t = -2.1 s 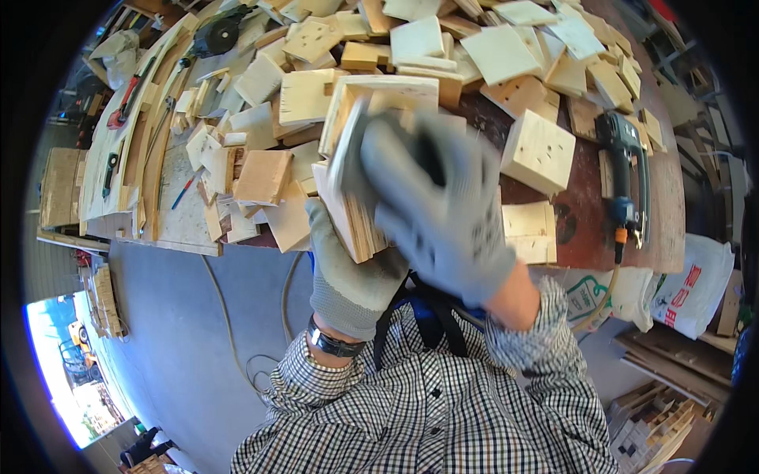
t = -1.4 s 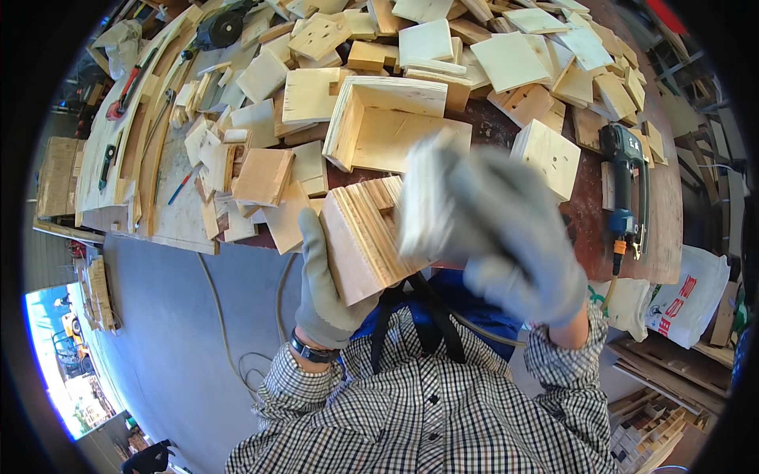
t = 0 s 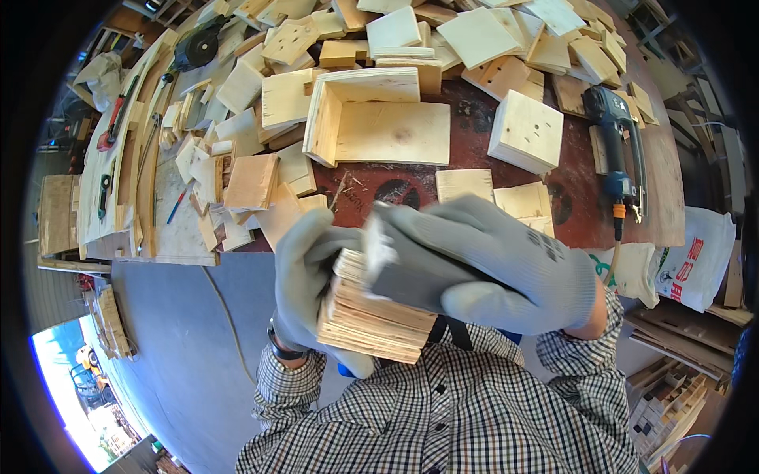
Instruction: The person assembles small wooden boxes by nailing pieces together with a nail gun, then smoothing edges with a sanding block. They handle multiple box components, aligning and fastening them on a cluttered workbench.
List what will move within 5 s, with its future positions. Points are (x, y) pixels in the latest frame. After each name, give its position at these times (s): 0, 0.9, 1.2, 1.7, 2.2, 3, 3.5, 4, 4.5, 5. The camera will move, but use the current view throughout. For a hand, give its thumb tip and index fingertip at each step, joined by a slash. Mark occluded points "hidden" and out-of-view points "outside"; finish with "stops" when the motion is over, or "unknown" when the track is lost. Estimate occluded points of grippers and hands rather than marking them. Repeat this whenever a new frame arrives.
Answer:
layered plywood block: (374, 314) (335, 318) (330, 316) (333, 259) (368, 219) (389, 230) (346, 197) (340, 194) (331, 199) (315, 194)
dark sanding block: (415, 263) (366, 249) (348, 240) (348, 155) (414, 192) (484, 140) (526, 209) (380, 194) (383, 235) (370, 226)
left hand: (376, 339)/(319, 205) (277, 297)/(354, 214) (272, 273)/(348, 209) (266, 231)/(345, 191) (319, 218)/(345, 183) (342, 205)/(357, 188) (267, 188)/(323, 170) (286, 190)/(339, 170) (277, 198)/(338, 174) (333, 223)/(340, 182)
right hand: (460, 310)/(417, 215) (420, 319)/(385, 197) (396, 282)/(363, 180) (378, 175)/(363, 109) (426, 253)/(431, 157) (475, 186)/(516, 106) (520, 248)/(542, 179) (407, 232)/(385, 195) (408, 276)/(407, 213) (374, 301)/(396, 206)

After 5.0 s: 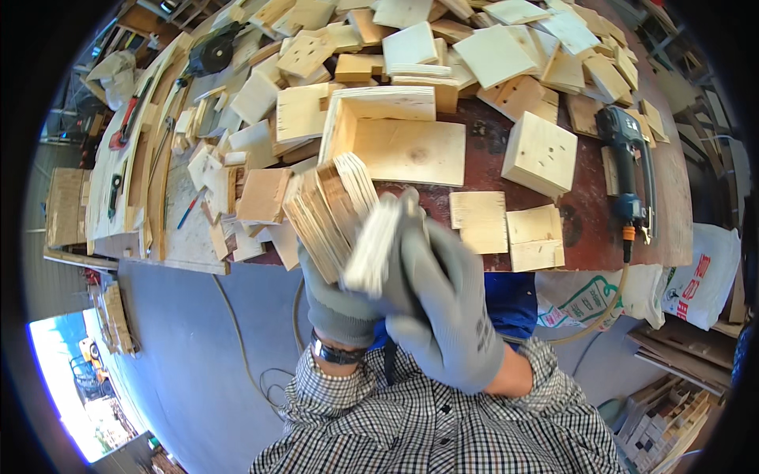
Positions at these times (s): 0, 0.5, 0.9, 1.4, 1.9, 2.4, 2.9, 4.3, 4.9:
layered plywood block: (330, 213) (373, 276) (391, 269) (388, 254) (409, 236) (393, 231) hidden (387, 231) (372, 225)
dark sanding block: (385, 251) (432, 217) (463, 237) (443, 231) (490, 227) (468, 229) (385, 252) (488, 182) (541, 182)
left hand: (347, 245)/(355, 201) (310, 245)/(387, 227) (396, 329)/(328, 194) (431, 318)/(340, 178) (432, 268)/(409, 170) (406, 268)/(350, 204) (418, 267)/(375, 213) (400, 265)/(352, 203) (324, 228)/(356, 208)
right hand: (387, 324)/(412, 232) (453, 293)/(457, 182) (486, 269)/(469, 190) (451, 286)/(456, 209) (520, 215)/(504, 175) (489, 223)/(469, 179) (398, 304)/(411, 220) (481, 214)/(506, 156) (546, 203)/(550, 134)

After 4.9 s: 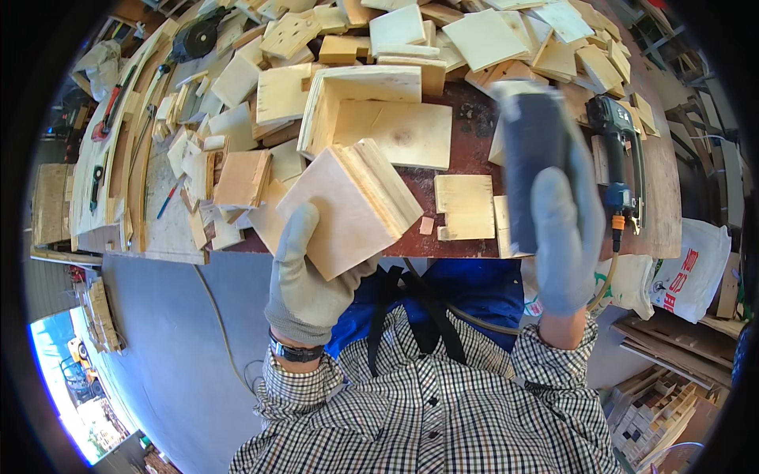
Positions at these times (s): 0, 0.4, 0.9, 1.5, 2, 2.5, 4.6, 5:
layered plywood block: (350, 207) (343, 202) (370, 229) (372, 245) (338, 220) (331, 214) (359, 209) (358, 201)
dark sanding block: (531, 160) (415, 267) (389, 139) (385, 153) (385, 239) (391, 177) (446, 182) (429, 177)
left hand: (298, 211)/(333, 190) (279, 195)/(333, 177) (293, 216)/(359, 199) (304, 214)/(360, 204) (286, 206)/(338, 193) (303, 222)/(354, 206) (305, 207)/(354, 189) (330, 213)/(358, 190)
right hand: (537, 182)/(540, 111) (462, 326)/(430, 236) (408, 185)/(410, 105) (400, 216)/(409, 132) (402, 295)/(383, 231) (411, 231)/(420, 143) (468, 227)/(475, 135) (418, 244)/(443, 177)

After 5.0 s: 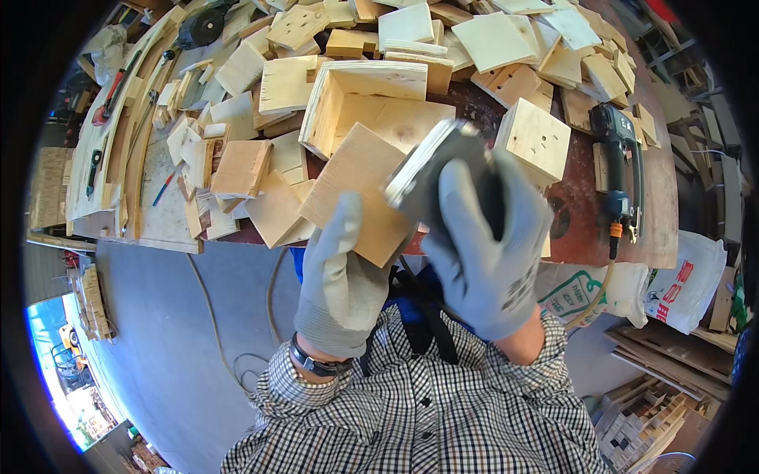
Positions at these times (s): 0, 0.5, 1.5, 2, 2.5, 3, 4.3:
layered plywood block: (362, 196) (353, 181) (387, 217) (380, 219) (391, 232) (294, 210) (621, 324)
dark sanding block: (436, 175) (409, 197) (498, 195) (443, 211) (453, 168) (509, 179) (575, 203)
left hand: (333, 206)/(362, 184) (332, 198)/(365, 177) (411, 259)/(323, 171) (410, 264)/(338, 169) (385, 270)/(348, 194) (244, 250)/(256, 199) (615, 251)/(605, 280)
right hand: (421, 242)/(450, 176) (425, 243)/(446, 180) (484, 252)/(524, 175) (455, 265)/(476, 185) (458, 219)/(477, 158) (506, 218)/(521, 162) (591, 372)/(684, 317)

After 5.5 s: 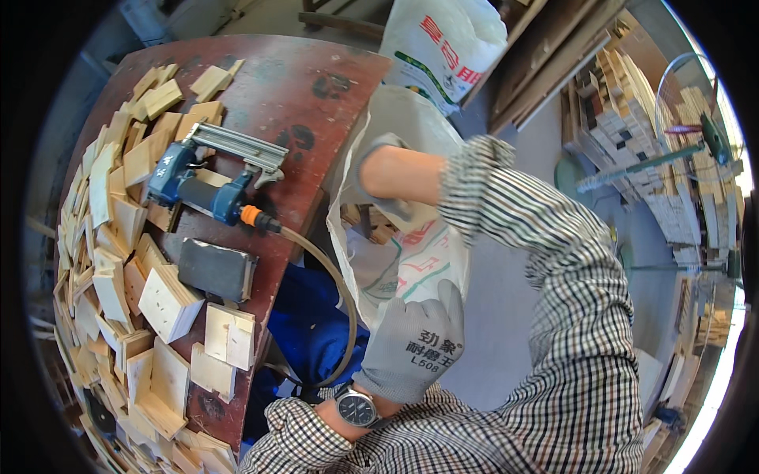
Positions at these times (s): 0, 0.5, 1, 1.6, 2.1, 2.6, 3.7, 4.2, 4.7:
pale stacked plywood pieces: (230, 335) (230, 335) (230, 335) (230, 335) (230, 335) (230, 335) (221, 363) (232, 338) (210, 349)
tan plywood square: (216, 463) (216, 463) (216, 463) (216, 463) outside (214, 458) outside outside outside
left hand: (438, 316)/(437, 289) (427, 320)/(425, 304) (261, 421)/(239, 408) (233, 445)/(213, 473) (239, 467)/outside (240, 446)/(210, 466) (252, 420)/(214, 417) (240, 439)/(209, 458) (244, 452)/(220, 468)
right hand: (394, 202)/(383, 191) (404, 203)/(398, 186) (253, 201)/(264, 188) (231, 392)/(196, 378) (255, 369)/(202, 349) (169, 299)/(130, 277) (251, 359)/(190, 337) (267, 351)/(209, 311) (247, 408)/(201, 379)

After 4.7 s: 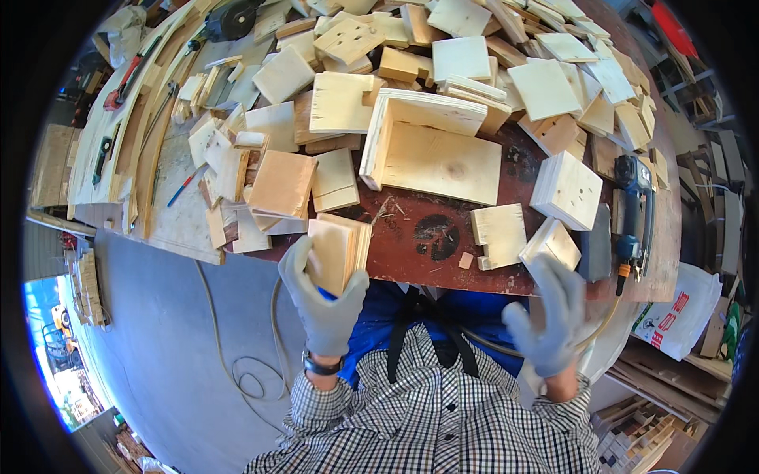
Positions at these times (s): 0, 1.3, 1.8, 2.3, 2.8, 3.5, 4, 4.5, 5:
notched plywood square: (499, 236) (415, 160) (412, 142) (412, 142) hidden hidden hidden hidden hidden
tan plywood square: (334, 252) (336, 250) (383, 220) (470, 160) (431, 167) (435, 154) (476, 139) (427, 156) (426, 155)
left hand: (360, 276)/(310, 242) (351, 303)/(329, 242) (396, 268)/(349, 216) (385, 178)/(348, 133) (405, 211)/(389, 145) (396, 211)/(389, 167) (412, 211)/(396, 156) (406, 213)/(396, 160) (405, 212)/(397, 157)
right hand: (502, 310)/(532, 256) (426, 200)/(457, 159) (420, 189)/(459, 151) (478, 179)/(497, 151) (457, 176)/(471, 168) (424, 198)/(448, 168) (491, 187)/(509, 154) (455, 201)/(460, 168) (446, 197)/(461, 149)

